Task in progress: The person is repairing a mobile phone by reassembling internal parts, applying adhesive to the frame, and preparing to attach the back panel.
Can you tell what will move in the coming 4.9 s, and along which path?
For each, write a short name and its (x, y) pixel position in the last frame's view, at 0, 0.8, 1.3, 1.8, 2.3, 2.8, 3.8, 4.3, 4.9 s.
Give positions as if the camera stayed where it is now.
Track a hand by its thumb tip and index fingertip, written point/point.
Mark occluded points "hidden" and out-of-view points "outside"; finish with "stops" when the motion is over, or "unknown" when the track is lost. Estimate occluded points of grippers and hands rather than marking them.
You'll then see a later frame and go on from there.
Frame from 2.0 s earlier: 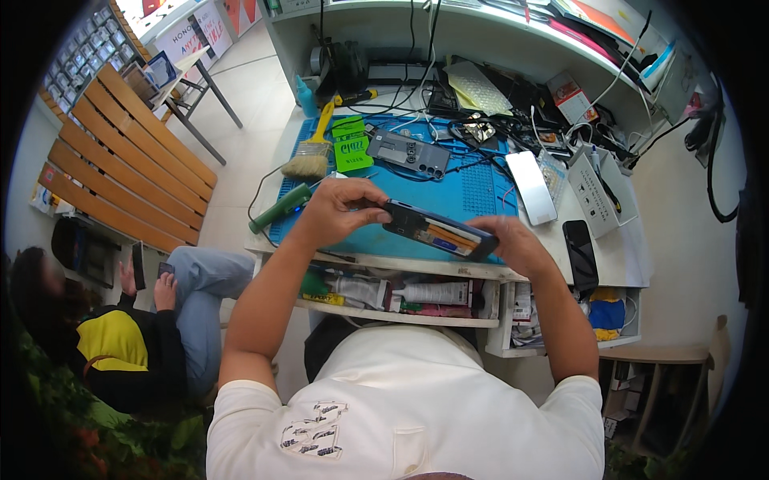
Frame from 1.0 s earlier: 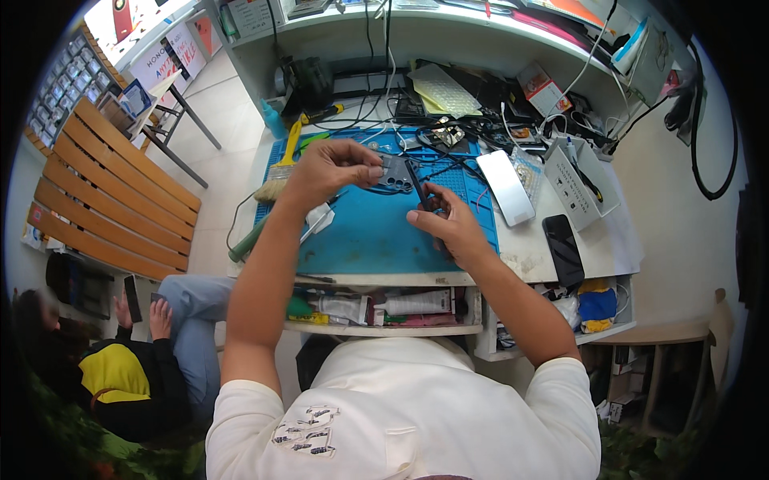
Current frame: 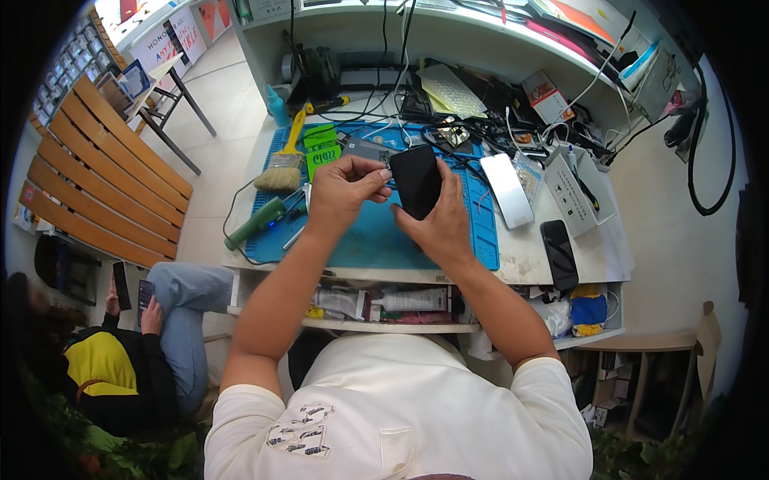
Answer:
opened smartphone with exposed battery: (417, 186) (416, 191) (414, 194) (411, 227) (394, 235) stops
black and green precision screwdriver: (293, 200) (293, 200) (293, 200) (293, 200) (301, 222) (331, 189) (281, 195) (263, 205) (276, 193)
white tissue: (306, 194) (306, 194) (306, 194) (306, 194) (306, 194) (306, 194) (293, 183) (279, 193) (311, 191)
left hand: (385, 170)/(383, 167) (387, 182)/(388, 173) (384, 184)/(383, 172) (304, 153)/(304, 146) (312, 223)/(308, 212) (331, 194)/(324, 187) (294, 171)/(298, 174) (264, 161)/(273, 168) (283, 196)/(286, 184)
right hand: (396, 209)/(439, 159) (395, 214)/(426, 174) (398, 222)/(427, 175) (413, 219)/(407, 209) (395, 225)/(397, 210) (402, 223)/(403, 208) (306, 193)/(302, 189) (311, 198)/(304, 193) (315, 183)/(309, 166)

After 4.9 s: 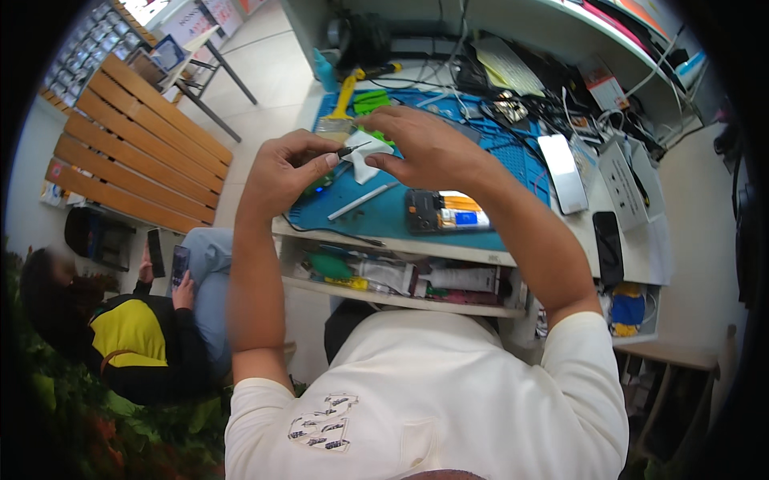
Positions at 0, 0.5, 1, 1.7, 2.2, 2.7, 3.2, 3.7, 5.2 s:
black and green precision screwdriver: (330, 155) (370, 115) (391, 122) (549, 189) (537, 170) (416, 132) (412, 131) (413, 136) (403, 146)
left hand: (336, 159)/(339, 146) (370, 114)/(377, 106) (405, 132)/(400, 122) (539, 214)/(546, 177) (536, 196)/(531, 157) (430, 145)/(411, 114) (425, 153)/(398, 93) (426, 158)/(399, 97) (420, 166)/(393, 110)
right hand: (372, 147)/(365, 129) (449, 185)/(456, 183) (478, 241)/(480, 179) (590, 208)/(589, 201) (576, 207)/(573, 198) (446, 176)/(448, 165) (480, 179)/(476, 173) (496, 214)/(498, 194) (491, 241)/(503, 191)

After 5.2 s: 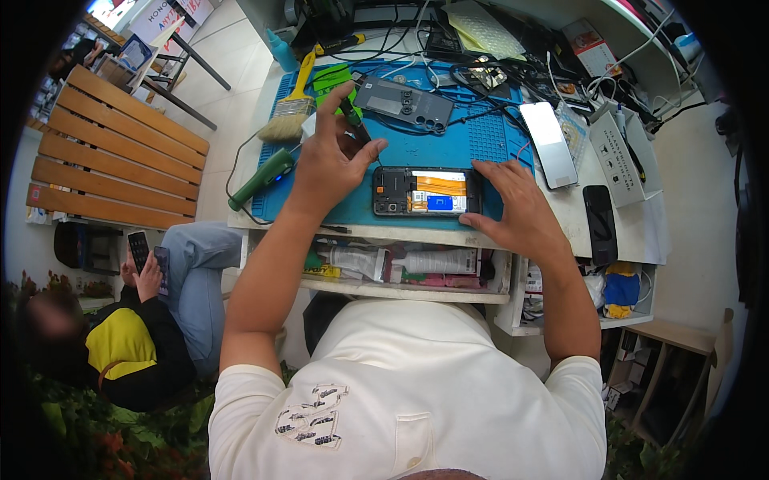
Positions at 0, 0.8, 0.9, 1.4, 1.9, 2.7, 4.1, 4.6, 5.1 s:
opened smartphone with exposed battery: (427, 192) (428, 193) (429, 192) (442, 200) stops
black and green precision screwdriver: (357, 125) (370, 140) (370, 140) (367, 141) (373, 132) (527, 164) (457, 152) stops
left hand: (382, 144)/(346, 86) (384, 157)/(390, 124) (374, 148)/(384, 128) (379, 151)/(395, 131) (384, 153)/(408, 113) (531, 187)/(543, 135) (479, 164)/(458, 117) stops
right hand: (467, 220)/(477, 164) (471, 220)/(479, 163) (476, 219)/(484, 161) (503, 197)/(514, 151) (529, 183)/(529, 155) (563, 172)/(558, 163) (494, 227)/(483, 215) stops

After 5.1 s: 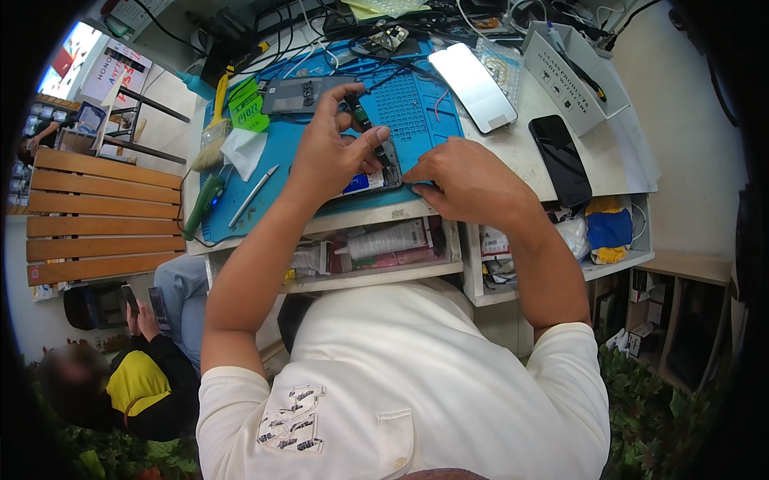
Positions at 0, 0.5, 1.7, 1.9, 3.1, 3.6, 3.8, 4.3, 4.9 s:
opened smartphone with exposed battery: (359, 180) (359, 180) (359, 180) (359, 180) (343, 177) stops
black and green precision screwdriver: (365, 125) (362, 144) hidden hidden (215, 221) (230, 196) (237, 190) (233, 201) (216, 188)
left hand: (389, 131)/(359, 93) (388, 161)/(363, 111) (403, 152)/(421, 137) (406, 162)/(434, 151) (200, 212)/(203, 218) (229, 201)/(223, 204) (234, 197)/(227, 197) (238, 198)/(234, 191) (220, 193)/(216, 177)
right hand: (428, 191)/(414, 183) (428, 191)/(415, 183) (468, 146)/(456, 136) (460, 147)/(447, 136) (356, 162)/(357, 145) (388, 149)/(390, 129) (537, 170)/(568, 141) (559, 180)/(585, 157) (553, 177)/(588, 145)

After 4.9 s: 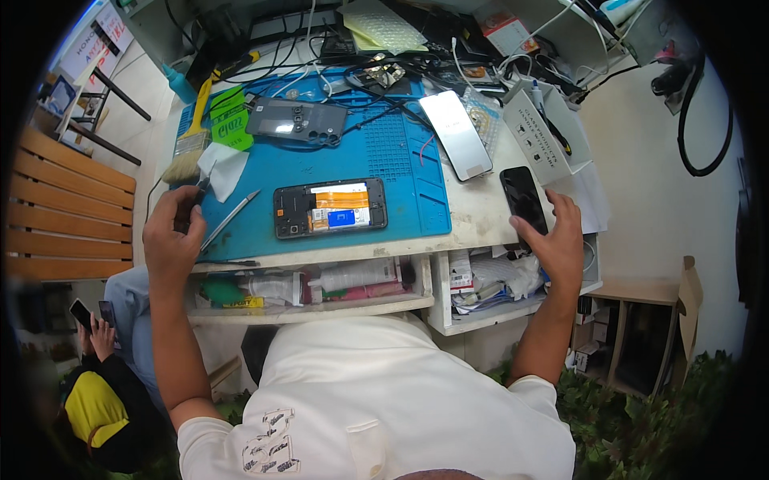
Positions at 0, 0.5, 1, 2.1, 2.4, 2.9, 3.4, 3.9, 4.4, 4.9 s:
black and green precision screwdriver: (190, 204) (167, 192) (422, 172) (356, 138) (352, 128) (352, 128) (354, 129) (373, 156) (373, 153) (390, 157)
left hand: (194, 209)/(192, 191) (163, 198)/(146, 171) (431, 190)/(424, 148) (385, 141)/(351, 106) (380, 127)/(344, 96) (376, 126)/(343, 96) (382, 126)/(346, 93) (389, 174)/(395, 155) (376, 158)/(402, 142) (387, 152)/(413, 129)
right hand: (517, 221)/(551, 193) (512, 224)/(537, 195) (472, 208)/(466, 198) (416, 247)/(415, 238) (419, 247)/(418, 240) (419, 247)/(419, 239) (418, 247)/(420, 241) (417, 245)/(420, 240) (464, 204)/(463, 197) (467, 205)/(464, 197)

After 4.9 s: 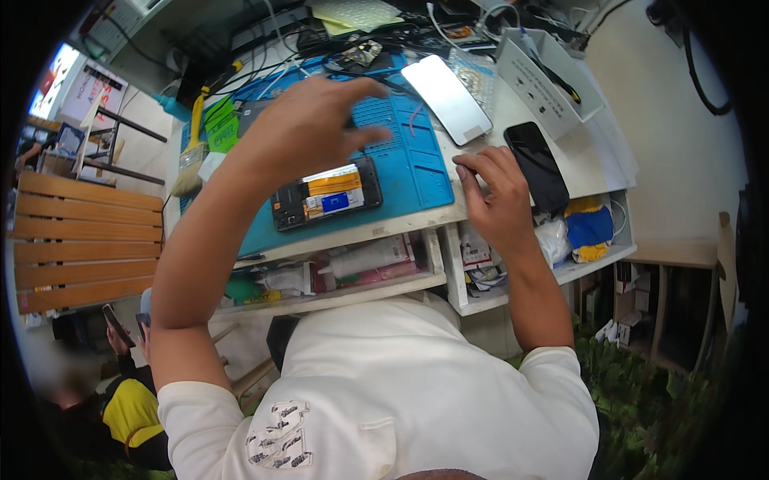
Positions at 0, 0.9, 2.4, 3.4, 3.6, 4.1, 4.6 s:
black and green precision screwdriver: (369, 134) (402, 136) (320, 127) hidden hidden hidden hidden
left hand: (366, 129)/(389, 101) (413, 154)/(402, 89) (331, 124)/(306, 94) (385, 141)/(394, 122) (385, 142)/(391, 122) (389, 139)/(393, 119) (390, 132)/(392, 113)
right hand: (467, 172)/(462, 163) (461, 176)/(457, 166) (462, 178)/(456, 168) (428, 164)/(408, 154) (414, 161)/(391, 152) (421, 164)/(390, 152) (423, 167)/(388, 152)

